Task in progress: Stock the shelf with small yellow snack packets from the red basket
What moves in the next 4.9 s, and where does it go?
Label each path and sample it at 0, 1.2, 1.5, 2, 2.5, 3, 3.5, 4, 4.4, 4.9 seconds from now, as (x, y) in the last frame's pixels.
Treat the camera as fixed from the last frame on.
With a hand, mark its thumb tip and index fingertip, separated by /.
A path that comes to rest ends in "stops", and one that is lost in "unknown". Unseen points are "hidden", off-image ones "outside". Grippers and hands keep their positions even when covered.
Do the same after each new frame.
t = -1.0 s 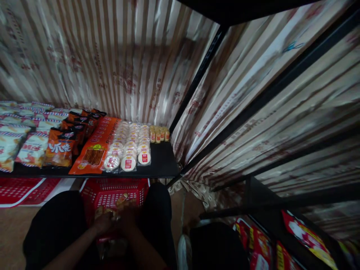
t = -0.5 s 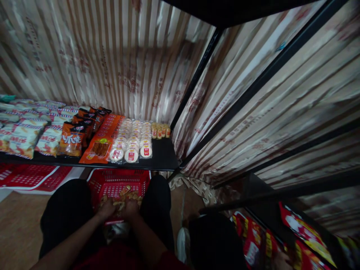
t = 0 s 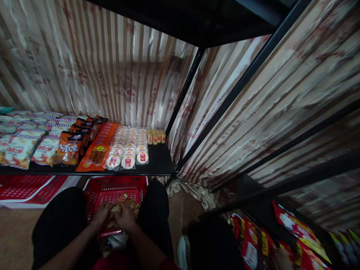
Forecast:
small yellow snack packet: hidden (119, 193) (120, 191) (123, 187) (129, 183) (132, 181) (135, 181) (135, 183) (138, 178) (143, 176)
left hand: (115, 203)/(113, 206) (118, 193)/(120, 192) (116, 192)/(118, 186) (118, 190)/(118, 183) (126, 189)/(124, 182) (129, 188)/(129, 182) (130, 191)/(134, 188) (130, 187)/(135, 184) (135, 180)/(137, 172) (141, 176)/(143, 168)
right hand: (117, 214)/(117, 203) (121, 203)/(122, 194) (122, 197)/(123, 190) (125, 191)/(126, 182) (131, 188)/(136, 178) (133, 186)/(137, 178) (143, 178)/(140, 175) (143, 180)/(143, 176) (143, 180)/(144, 176) (145, 180)/(146, 175)

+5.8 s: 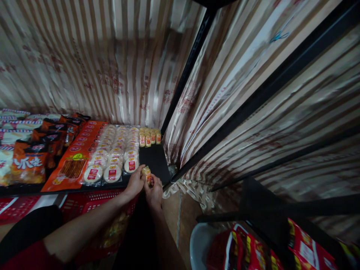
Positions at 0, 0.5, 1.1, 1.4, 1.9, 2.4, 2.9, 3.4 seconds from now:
small yellow snack packet: (147, 174) (152, 166) (155, 157) (156, 151) (156, 144) (155, 141) stops
left hand: (145, 176)/(147, 167) (147, 170)/(148, 162) (152, 162)/(153, 161) (154, 156)/(153, 155) (157, 150)/(157, 149) (155, 145)/(153, 143) stops
right hand: (147, 180)/(149, 175) (151, 171)/(154, 168) (155, 163)/(156, 160) (156, 157)/(157, 154) (156, 150)/(158, 147) (155, 145)/(159, 143) (154, 144)/(156, 144) (154, 145)/(154, 144)

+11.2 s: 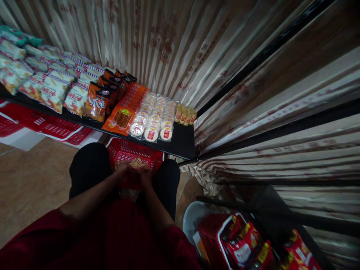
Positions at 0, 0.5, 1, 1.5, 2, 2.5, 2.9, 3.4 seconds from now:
small yellow snack packet: (136, 165) (140, 165) (148, 161) (163, 155) (181, 151) (186, 145) (186, 144) (188, 140)

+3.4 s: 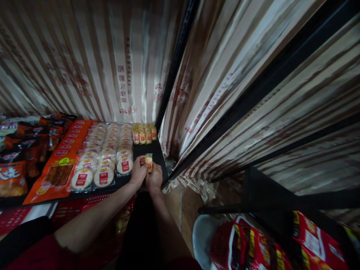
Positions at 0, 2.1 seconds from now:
small yellow snack packet: (149, 163) (157, 137)
left hand: (147, 165)/(146, 158) (158, 143)/(158, 137)
right hand: (149, 169)/(150, 163) (157, 144)/(160, 138)

